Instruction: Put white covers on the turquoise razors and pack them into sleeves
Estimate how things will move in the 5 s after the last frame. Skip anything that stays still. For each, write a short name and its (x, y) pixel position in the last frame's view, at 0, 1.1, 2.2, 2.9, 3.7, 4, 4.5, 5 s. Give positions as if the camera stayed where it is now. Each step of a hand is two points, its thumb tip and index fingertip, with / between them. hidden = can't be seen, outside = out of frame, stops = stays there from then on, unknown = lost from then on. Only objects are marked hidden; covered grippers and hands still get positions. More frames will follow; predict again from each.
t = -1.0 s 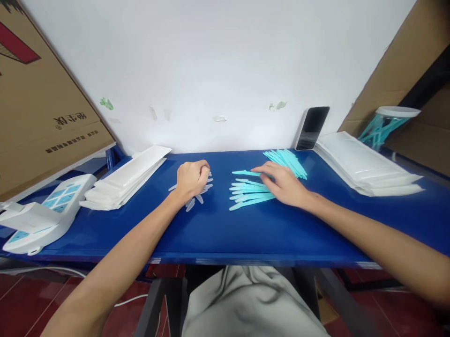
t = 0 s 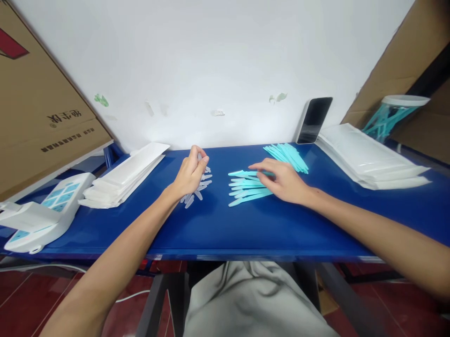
translucent white razor cover: (200, 156) (233, 176) hidden (230, 179) (234, 170) (234, 172) (235, 177) (237, 176)
left hand: (208, 158)/(205, 160) (231, 179)/(239, 174) (226, 168)/(231, 162) (234, 172)/(234, 174) (233, 173)/(229, 179) (232, 174)/(223, 184) (235, 179)/(220, 190) (235, 180)/(237, 176)
right hand: (259, 173)/(248, 171) (256, 179)/(244, 175) (253, 185)/(243, 178) (252, 184)/(242, 179) (256, 177)/(246, 173) (257, 176)/(249, 173) (254, 178)/(246, 176) (254, 178)/(249, 176)

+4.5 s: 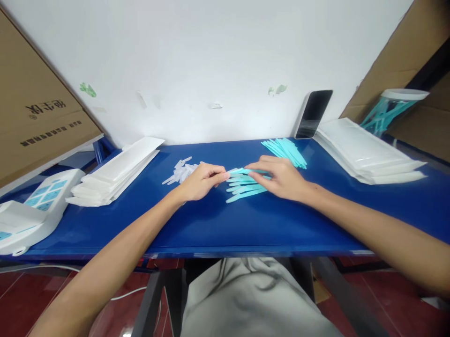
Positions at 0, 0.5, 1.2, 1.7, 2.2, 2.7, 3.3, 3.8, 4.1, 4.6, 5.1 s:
white padded sleeve: (127, 160) (127, 160) (127, 160) (129, 162) (121, 116) (179, 148) (188, 109) (204, 136) (193, 144) (197, 153) (197, 151)
left hand: (232, 175)/(216, 187) (232, 176)/(234, 171) (207, 155)/(206, 166) (147, 158)/(131, 149) (123, 132)/(123, 126) (171, 143)/(177, 132) (182, 141)/(185, 125) (197, 133)/(192, 115) (205, 153)/(188, 124) (207, 148)/(204, 140) (206, 147)/(202, 141)
right hand: (251, 174)/(244, 171) (252, 174)/(247, 172) (248, 181)/(242, 177) (251, 191)/(241, 173) (257, 180)/(246, 171) (250, 198)/(238, 171) (250, 189)/(240, 174) (251, 187)/(238, 174) (251, 187)/(240, 173) (253, 183)/(243, 170) (258, 179)/(250, 180)

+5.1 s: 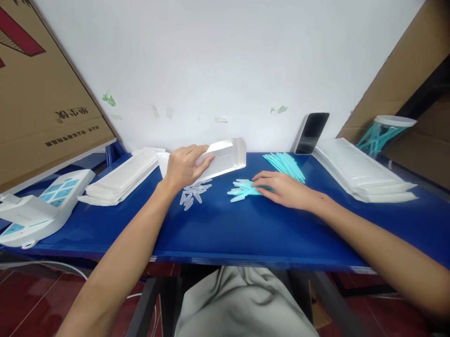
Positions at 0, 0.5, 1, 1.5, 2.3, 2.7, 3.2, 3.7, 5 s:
bunch of covered turquoise razors: (251, 189) (255, 189) (254, 191) (253, 191) (255, 189) (258, 189) (265, 181) (297, 166) (274, 170)
white padded sleeve: (205, 161) (205, 161) (204, 160) (203, 160) (203, 161) (207, 163) (210, 173) (204, 136) (223, 187)
left hand: (212, 157)/(209, 151) (211, 157)/(208, 152) (211, 157)/(208, 152) (211, 157)/(207, 152) (212, 157)/(208, 152) (214, 158)/(211, 153) (217, 158)/(205, 169) (187, 131)/(202, 138) (228, 173)/(235, 165)
right hand: (259, 190)/(251, 190) (261, 180)/(253, 180) (258, 183)/(252, 185) (252, 199)/(246, 178) (257, 195)/(246, 186) (260, 195)/(251, 189) (262, 187)/(261, 183) (276, 160)/(283, 163) (258, 174)/(262, 183)

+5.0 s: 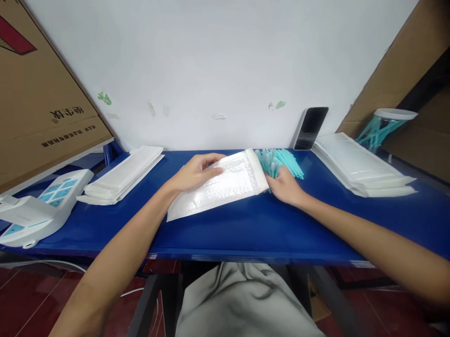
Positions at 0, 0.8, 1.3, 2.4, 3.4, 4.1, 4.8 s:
bunch of covered turquoise razors: (272, 167) (275, 175) (276, 179) (271, 186) (267, 196) (266, 197) (265, 203)
white padded sleeve: (219, 184) (230, 209) (228, 207) (221, 207) (222, 225) (219, 230) (220, 231)
left hand: (226, 170)/(233, 162) (255, 224)/(251, 188) (258, 220)/(255, 183) (257, 214)/(253, 186) (265, 211)/(253, 188) (261, 210)/(252, 212) (263, 214)/(253, 212)
right hand: (256, 170)/(261, 180) (271, 175)/(278, 177) (269, 181)/(280, 185) (269, 185)/(278, 188) (270, 195)/(265, 196) (272, 198)/(270, 194) (270, 200)/(267, 204)

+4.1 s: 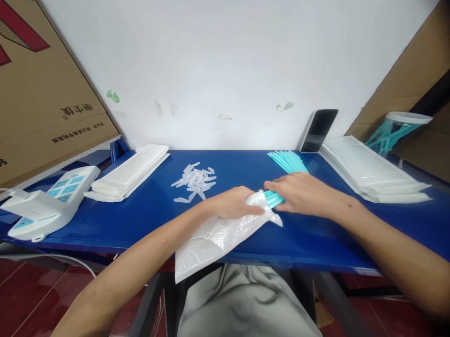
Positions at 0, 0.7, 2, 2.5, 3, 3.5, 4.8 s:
bunch of covered turquoise razors: (272, 198) (271, 205) (242, 154) (298, 117) hidden hidden hidden
white padded sleeve: (225, 231) (226, 232) (246, 193) (283, 155) (288, 150) (273, 155) (396, 196)
left hand: (268, 212)/(259, 213) (270, 216)/(260, 214) (253, 176)/(239, 159) (246, 169)/(244, 173) (250, 173)/(250, 176) (250, 174)/(248, 173) (233, 174)/(241, 167)
right hand: (279, 200)/(276, 196) (276, 202)/(274, 206) (259, 191)/(265, 203) (295, 169)/(298, 189) (298, 171)/(305, 189) (263, 180)/(256, 176) (400, 119)/(316, 173)

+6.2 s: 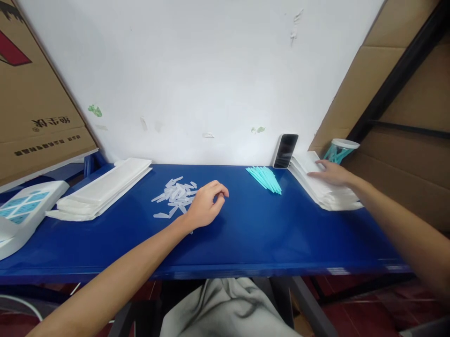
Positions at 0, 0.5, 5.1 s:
white padded sleeve: (108, 184) (108, 184) (161, 167)
left hand: (221, 195)/(228, 199) (233, 197)/(230, 203) (170, 164)/(175, 161)

